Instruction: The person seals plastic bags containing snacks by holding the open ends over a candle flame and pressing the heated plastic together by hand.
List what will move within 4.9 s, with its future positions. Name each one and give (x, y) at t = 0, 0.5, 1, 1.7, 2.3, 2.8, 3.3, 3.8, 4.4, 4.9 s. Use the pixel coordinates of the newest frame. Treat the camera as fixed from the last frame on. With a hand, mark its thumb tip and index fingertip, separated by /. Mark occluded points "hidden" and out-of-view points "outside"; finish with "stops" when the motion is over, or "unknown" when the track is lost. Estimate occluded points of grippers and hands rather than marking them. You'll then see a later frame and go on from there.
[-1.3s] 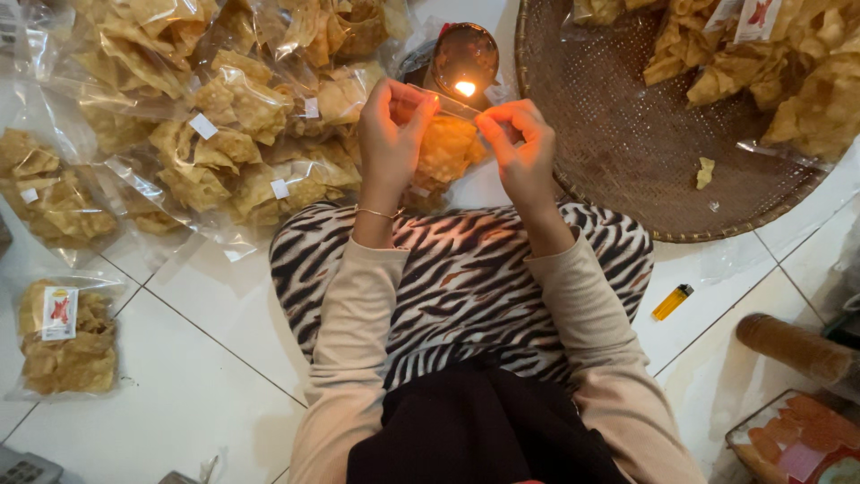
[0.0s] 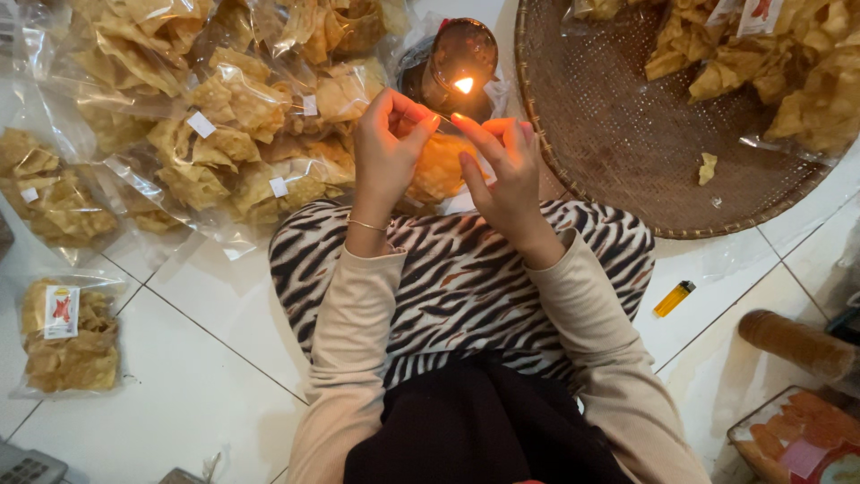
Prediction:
clear plastic bag of yellow crackers: (437, 164) (432, 159) (418, 140) (409, 134) (402, 133) (398, 134) (397, 138) (402, 150) (398, 155) (397, 156)
left hand: (434, 117)/(419, 120) (420, 110)/(406, 114) (383, 91)/(367, 100) (369, 88)/(355, 97) (359, 94)/(346, 102) (355, 96)/(341, 106) (354, 106)/(340, 118) (355, 118)/(341, 128) (356, 124)/(337, 130) (357, 125)/(341, 133)
right hand: (464, 155)/(459, 119) (474, 140)/(477, 134) (469, 121)/(474, 118) (470, 108)/(471, 111) (468, 110)/(470, 111) (467, 110)/(464, 109) (468, 109)/(463, 109) (480, 129)/(491, 129) (475, 150)/(471, 139) (468, 156)/(468, 141)

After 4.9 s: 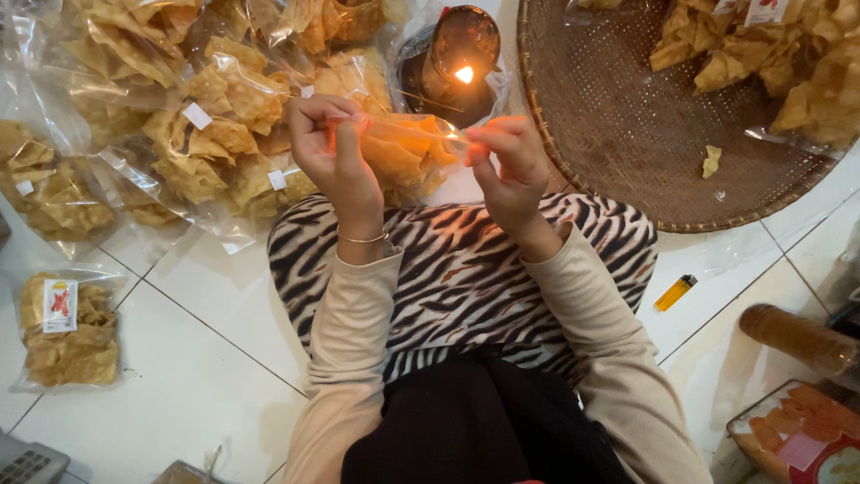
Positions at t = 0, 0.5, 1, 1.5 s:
clear plastic bag of yellow crackers: (398, 148) (397, 149) (392, 154) (268, 111)
left hand: (357, 115)/(339, 123) (359, 118)/(341, 124) (345, 118)/(327, 126) (175, 136)/(179, 148)
right hand: (471, 148)/(471, 133) (462, 155)/(480, 151) (474, 161)/(482, 157) (467, 169)/(474, 165)

